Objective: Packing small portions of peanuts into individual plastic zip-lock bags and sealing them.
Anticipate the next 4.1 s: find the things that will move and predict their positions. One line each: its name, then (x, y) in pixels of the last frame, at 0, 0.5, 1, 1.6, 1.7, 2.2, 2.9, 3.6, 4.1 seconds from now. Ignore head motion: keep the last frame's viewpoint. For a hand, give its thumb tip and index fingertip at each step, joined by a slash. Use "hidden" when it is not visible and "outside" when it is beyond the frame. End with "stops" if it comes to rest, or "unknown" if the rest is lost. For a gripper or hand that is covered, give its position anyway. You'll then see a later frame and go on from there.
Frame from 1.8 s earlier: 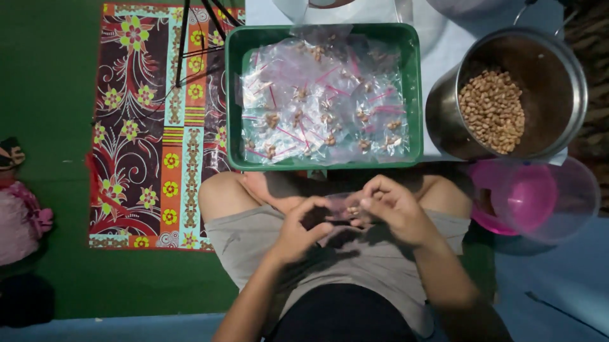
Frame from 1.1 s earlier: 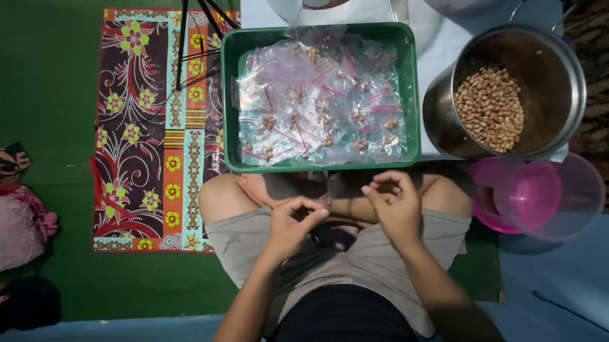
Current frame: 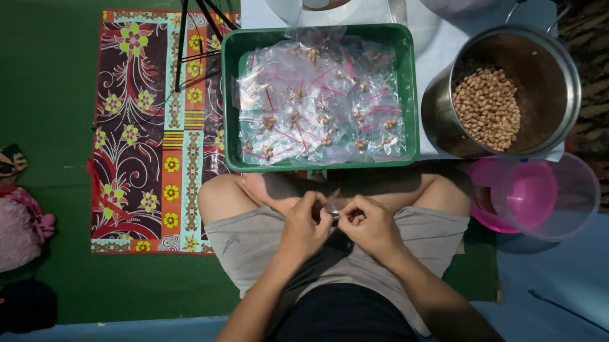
small clear zip-lock bag of peanuts: (332, 207) (334, 219) (362, 196) (506, 97) (506, 97) (522, 67) hidden hidden hidden
left hand: (324, 212)/(326, 208) (329, 222)/(325, 211) (321, 206)/(315, 203) (317, 199)/(310, 200) (316, 199)/(310, 201) (316, 197)/(308, 199) (311, 190)/(302, 196) (311, 193)/(300, 202) (311, 191)/(302, 201)
right hand: (343, 217)/(346, 213) (346, 212)/(340, 202) (392, 195)/(386, 182) (540, 94)/(541, 87) (542, 93)/(544, 84) (578, 55)/(582, 46) (407, 86)/(404, 73) (370, 128)/(380, 98) (379, 136)/(378, 109)

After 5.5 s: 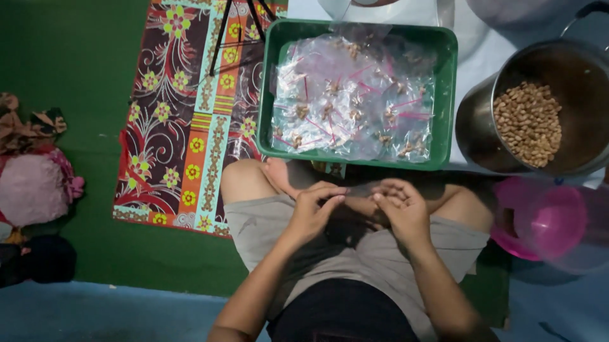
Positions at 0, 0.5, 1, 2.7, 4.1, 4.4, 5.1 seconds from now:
small clear zip-lock bag of peanuts: (360, 192) (355, 208) (355, 203) (576, 90) hidden hidden hidden
left hand: (345, 198)/(347, 192) (350, 216)/(350, 213) (352, 202)/(350, 211) (339, 190)/(327, 193) (339, 188)/(325, 197) (338, 189)/(324, 199) (346, 188)/(331, 198)
right hand: (375, 197)/(384, 184) (352, 215)/(358, 204) (362, 213)/(366, 209) outside unknown

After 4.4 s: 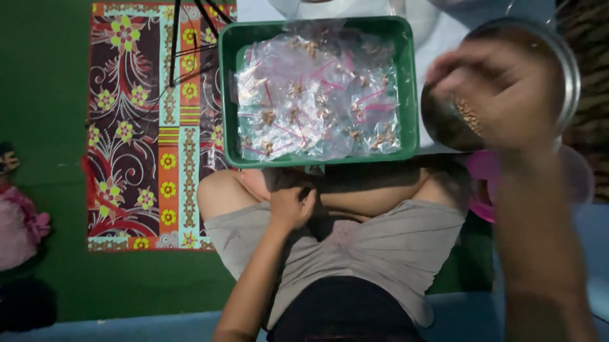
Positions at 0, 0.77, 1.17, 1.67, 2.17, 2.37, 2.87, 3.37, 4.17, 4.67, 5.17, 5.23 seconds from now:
small clear zip-lock bag of peanuts: hidden (369, 129) (350, 210) (344, 207) (337, 211) (335, 194) (332, 215) (321, 198) (385, 179) (565, 90) (543, 62) (562, 35)
left hand: (314, 192)/(303, 203) (321, 189)/(308, 202) (357, 231)/(348, 190) (346, 228)/(340, 202) (332, 215)/(334, 210) (329, 215)/(328, 209) (337, 223)/(331, 219) (320, 208)/(324, 201) (323, 203)/(317, 193) (319, 194)/(311, 190) (322, 193)/(316, 189) (323, 193)/(316, 189)
right hand: (436, 82)/(440, 61) (382, 137)/(379, 133) (367, 207)/(361, 199) (356, 201)/(357, 189) (343, 207)/(349, 197) (338, 209)/(350, 202) (337, 211)/(338, 201) (337, 205)/(348, 184) (424, 176)/(415, 166) outside (592, 43)/(595, 29) (599, 32)/(603, 19)

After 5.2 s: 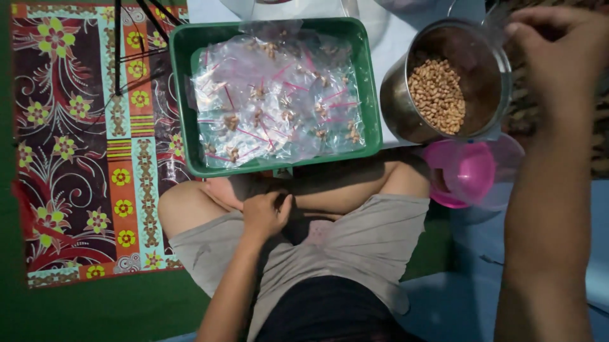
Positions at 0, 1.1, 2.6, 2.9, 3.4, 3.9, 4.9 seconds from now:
small clear zip-lock bag of peanuts: hidden hidden hidden hidden (199, 128) (216, 164) (284, 207)
left hand: (289, 198)/(282, 195) (281, 205)/(281, 198) (269, 222)/(261, 224) (282, 254)/(277, 249) (214, 133)/(212, 129) (215, 152)/(211, 147) (270, 224)/(265, 207)
right hand: (516, 33)/(518, 22) outside (270, 222)/(284, 226) (285, 226)/(293, 228) (296, 249)/(289, 240) (260, 213)/(273, 151) (296, 201)/(311, 180)

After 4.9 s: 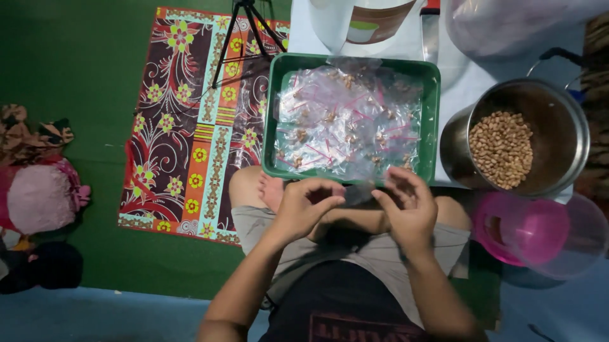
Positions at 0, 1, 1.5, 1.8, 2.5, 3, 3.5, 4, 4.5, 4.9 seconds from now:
small clear zip-lock bag of peanuts: (360, 194) (351, 197) (353, 210) (376, 199) (535, 132) hidden hidden hidden hidden hidden
small clear zip-lock bag of peanuts: (302, 135) (302, 135) (302, 135) (302, 135) (302, 135) (299, 139) (299, 134) (303, 150) (311, 153) (347, 175)
left hand: (344, 204)/(343, 189) (347, 200)/(349, 194) (349, 207)/(347, 193) (342, 197)/(336, 180) (309, 164)/(301, 141) (295, 150)/(292, 125) (297, 142)/(290, 144) (307, 145)/(297, 147) (302, 155)/(293, 159) (328, 174)/(318, 172)
right hand: (371, 191)/(389, 176) (361, 202)/(361, 201) (371, 212)/(368, 200) (410, 202)/(406, 190) (567, 132)/(570, 127) outside (395, 182)/(394, 172) (442, 326)/(437, 308) (393, 220)/(408, 193) (368, 189)/(367, 179)

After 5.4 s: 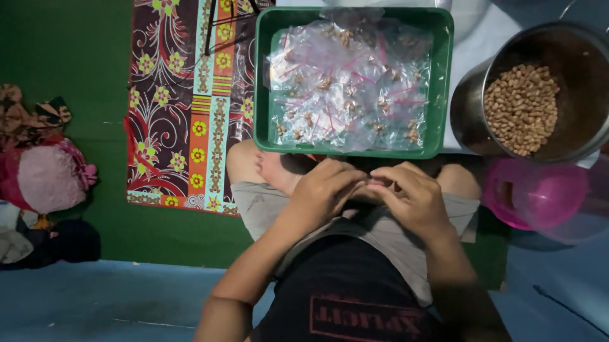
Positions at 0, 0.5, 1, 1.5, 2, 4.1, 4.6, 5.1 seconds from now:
small clear zip-lock bag of peanuts: (368, 181) (362, 175) (358, 174) (357, 187) (365, 185) hidden hidden hidden
left hand: (362, 183)/(362, 171) (364, 189)/(359, 185) (355, 178)/(347, 183) (349, 189)/(343, 178) (348, 191)/(348, 182) (278, 144)/(273, 143) (274, 142)/(267, 137) (296, 170)/(270, 146)
right hand: (370, 185)/(372, 170) (362, 187)/(368, 181) (371, 174)/(371, 181) (384, 179)/(376, 174) (394, 175)/(392, 170) unknown

